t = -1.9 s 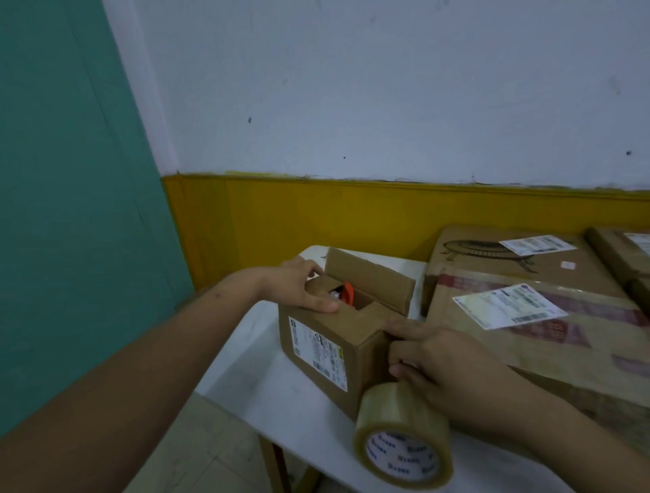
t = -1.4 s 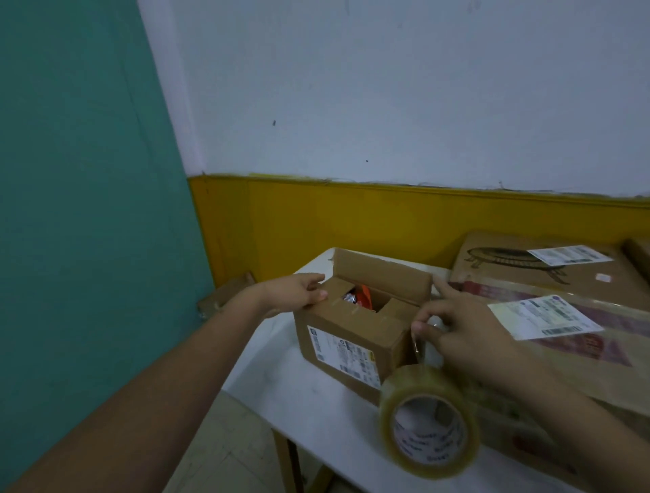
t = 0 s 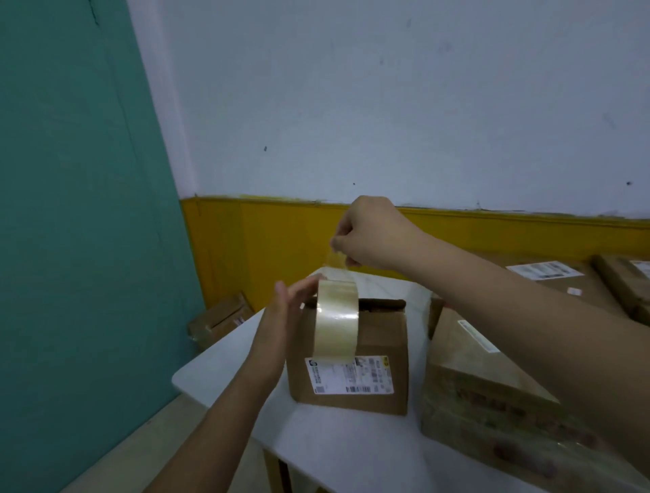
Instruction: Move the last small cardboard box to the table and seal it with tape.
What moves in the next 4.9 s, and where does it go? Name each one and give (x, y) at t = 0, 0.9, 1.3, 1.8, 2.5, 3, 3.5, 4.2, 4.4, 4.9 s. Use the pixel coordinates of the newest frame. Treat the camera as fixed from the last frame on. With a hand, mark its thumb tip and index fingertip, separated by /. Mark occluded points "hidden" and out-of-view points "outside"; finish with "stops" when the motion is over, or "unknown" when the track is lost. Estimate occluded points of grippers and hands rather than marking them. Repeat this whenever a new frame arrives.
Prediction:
small cardboard box: (353, 358) (353, 358) (353, 358) (354, 359) (352, 355) (353, 350) (335, 326) (334, 320) stops
roll of clear packing tape: (336, 320) (336, 282) (349, 289) (351, 291) (293, 286) (274, 355) (309, 379) (319, 393) (323, 399) (323, 399)
left hand: (298, 278)/(325, 277) (316, 261)/(344, 239) (335, 273)/(342, 282) (339, 278)/(337, 283) (279, 273)/(289, 256) (258, 341)/(276, 303) (315, 341)/(299, 332) (341, 336)/(315, 311) (491, 393)/(491, 364) (527, 438)/(556, 422)
right hand: (340, 237)/(342, 254) (400, 272)/(400, 280) (413, 304)/(414, 316) (417, 326)/(416, 326) (393, 315)/(390, 309) (385, 300)/(380, 298) (312, 326)/(333, 293) (358, 331)/(358, 295) (613, 451)/(607, 449) outside

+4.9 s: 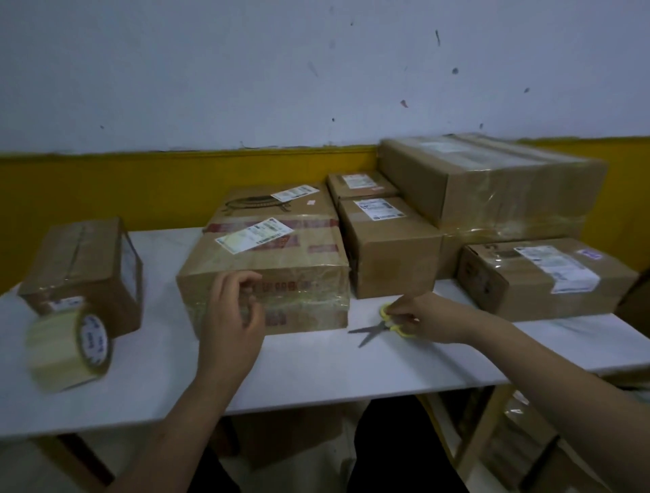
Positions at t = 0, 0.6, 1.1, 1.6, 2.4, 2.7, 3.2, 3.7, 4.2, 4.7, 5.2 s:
small cardboard box: (86, 276) (86, 276) (94, 285) (63, 282) (63, 282) (63, 282) (63, 282) (59, 294) (34, 282) (79, 282) (71, 280)
roll of clear packing tape: (69, 348) (69, 348) (66, 344) (62, 352) (57, 360) outside outside outside (14, 381) (49, 377) (38, 363)
yellow-handled scissors: (387, 324) (216, 267) (18, 240) (105, 254) (113, 286) (126, 303) (124, 349) stops
left hand: (252, 298)/(262, 278) (27, 310)/outside (75, 293)/(70, 308) (74, 299)/(87, 309) (64, 310)/(76, 313) outside/(15, 339) outside/(8, 330) outside/(15, 331) (63, 333)/(61, 313) (68, 290)/(38, 248) (55, 295)/(52, 263)
right hand: (401, 324)/(400, 323) (211, 285)/(217, 278) outside/(20, 265) (86, 259)/(126, 271) (114, 293)/(125, 298) (142, 304)/(163, 302) (121, 278)/(115, 282) (83, 273)/(57, 275) (70, 327)/(69, 328) (102, 340)/(103, 344) (80, 319)/(82, 322)

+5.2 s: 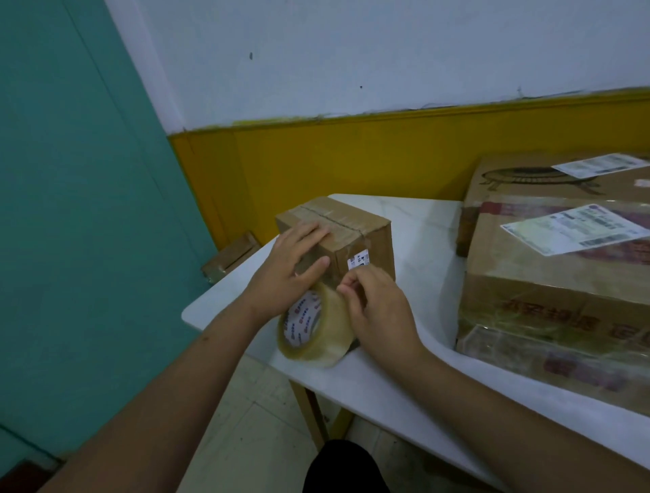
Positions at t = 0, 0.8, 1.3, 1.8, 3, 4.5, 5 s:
small cardboard box: (340, 244) (339, 246) (339, 246) (337, 230) (317, 226) (310, 260) (310, 260)
roll of clear packing tape: (315, 325) (269, 278) (262, 248) (281, 228) (273, 245) (283, 293) (281, 289)
yellow-handled scissors: (372, 329) (372, 329) (372, 329) (372, 329) (372, 329) (374, 328) (329, 238)
left hand: (329, 257)/(327, 223) (300, 286)/(265, 277) (300, 264)/(276, 249) (306, 245)/(287, 241) (312, 252)/(293, 239) (316, 283)/(283, 256) (314, 284)/(301, 262)
right hand: (344, 287)/(347, 291) (401, 255)/(397, 260) (389, 239)/(387, 246) (382, 221)/(380, 227) (330, 251)/(326, 226) (396, 313)/(390, 312) (350, 239)/(347, 208)

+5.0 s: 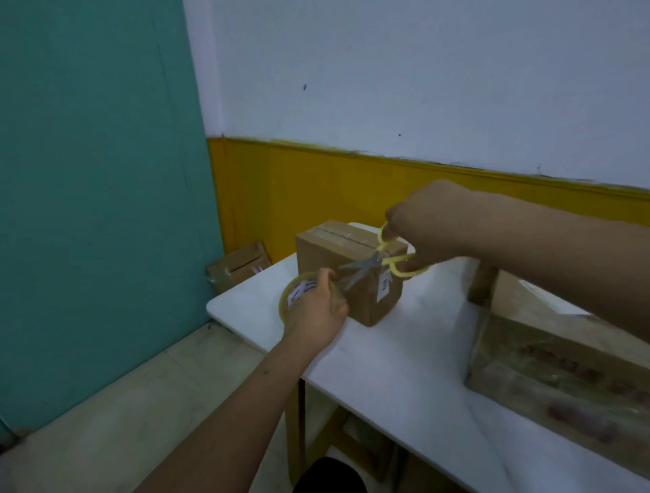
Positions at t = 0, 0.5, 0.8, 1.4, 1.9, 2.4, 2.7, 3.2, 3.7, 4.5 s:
small cardboard box: (350, 270) (350, 270) (350, 270) (350, 270) (350, 270) (350, 270) (350, 270) (351, 280) (359, 281) (354, 284)
roll of clear packing tape: (308, 300) (299, 298) (296, 299) (279, 322) (332, 358) (289, 414) (290, 427) (304, 420) stops
yellow-handled scissors: (378, 261) (352, 270) (337, 279) (362, 258) (414, 385) (422, 382) stops
left hand: (344, 300)/(335, 278) (329, 289)/(316, 264) (326, 286)/(314, 267) (309, 298)/(301, 290) (349, 326)/(338, 314) (325, 358)/(277, 319) (322, 366)/(276, 328) (364, 303)/(352, 235) (344, 273)/(354, 251) (350, 291)/(351, 262)
right hand: (395, 266)/(393, 239) (341, 257)/(352, 235) (343, 249)/(351, 252) (363, 266)/(380, 239) (434, 378)/(433, 380) (313, 337)/(326, 352) (322, 349)/(340, 347) (359, 301)/(376, 247) (370, 282)/(378, 250) (357, 287)/(378, 259)

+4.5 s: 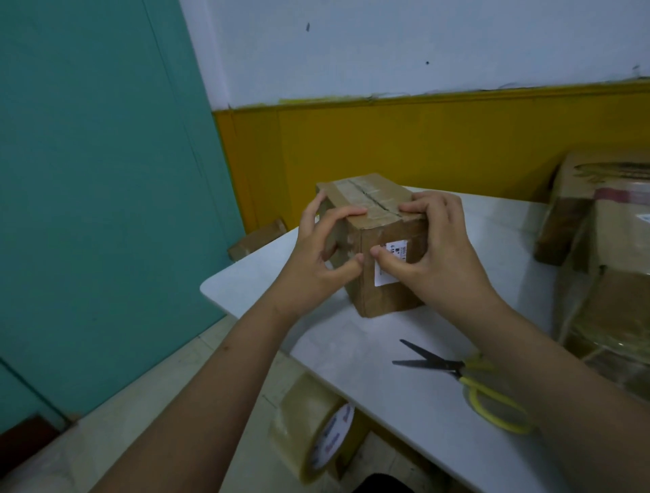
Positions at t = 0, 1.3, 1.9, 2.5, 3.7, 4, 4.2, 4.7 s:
small cardboard box: (372, 244) (385, 253) (377, 254) (385, 250) stops
roll of clear packing tape: (313, 429) (313, 429) (313, 429) (310, 431) (316, 250) (344, 195) (336, 190) (323, 278)
left hand: (367, 254)/(366, 213) (365, 266)/(364, 209) (369, 286)/(327, 221) (335, 379)/(319, 366) (379, 158)/(366, 158) (399, 91)/(360, 118) (381, 79)/(346, 114) (356, 164)/(321, 187)
right hand: (376, 247)/(403, 206) (420, 271)/(409, 220) (414, 274)/(421, 210) (402, 338)/(387, 315) (418, 154)/(417, 168) (407, 115)/(410, 127) (393, 116)/(395, 131) (379, 126)/(381, 137)

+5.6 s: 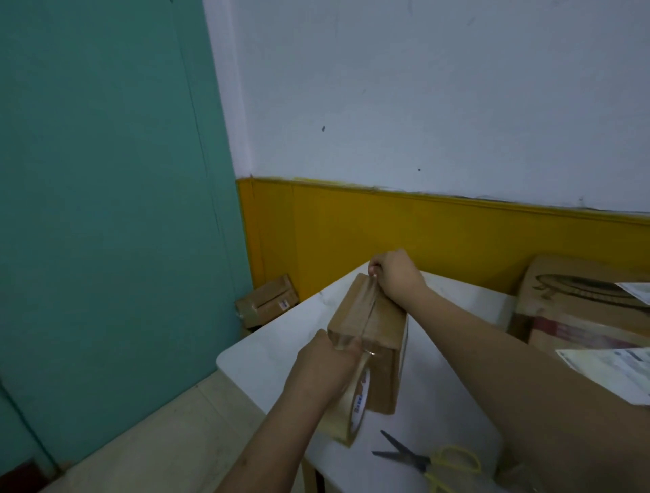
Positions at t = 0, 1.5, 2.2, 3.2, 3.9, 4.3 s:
small cardboard box: (371, 341) (382, 326) (392, 303) (367, 312) (395, 303) (401, 321)
roll of clear packing tape: (345, 401) (352, 352) (358, 351) (339, 376) (341, 360) (371, 376)
left hand: (359, 329)/(332, 328) (357, 324)/(367, 312) (366, 289)/(357, 287) (356, 315)/(332, 313) (368, 305)/(347, 304) (390, 316)/(359, 320)
right hand: (379, 267)/(373, 276) (366, 292)/(371, 294) (395, 245)/(401, 269) (346, 295)/(359, 282) (405, 248)/(410, 267) (374, 281)/(396, 296)

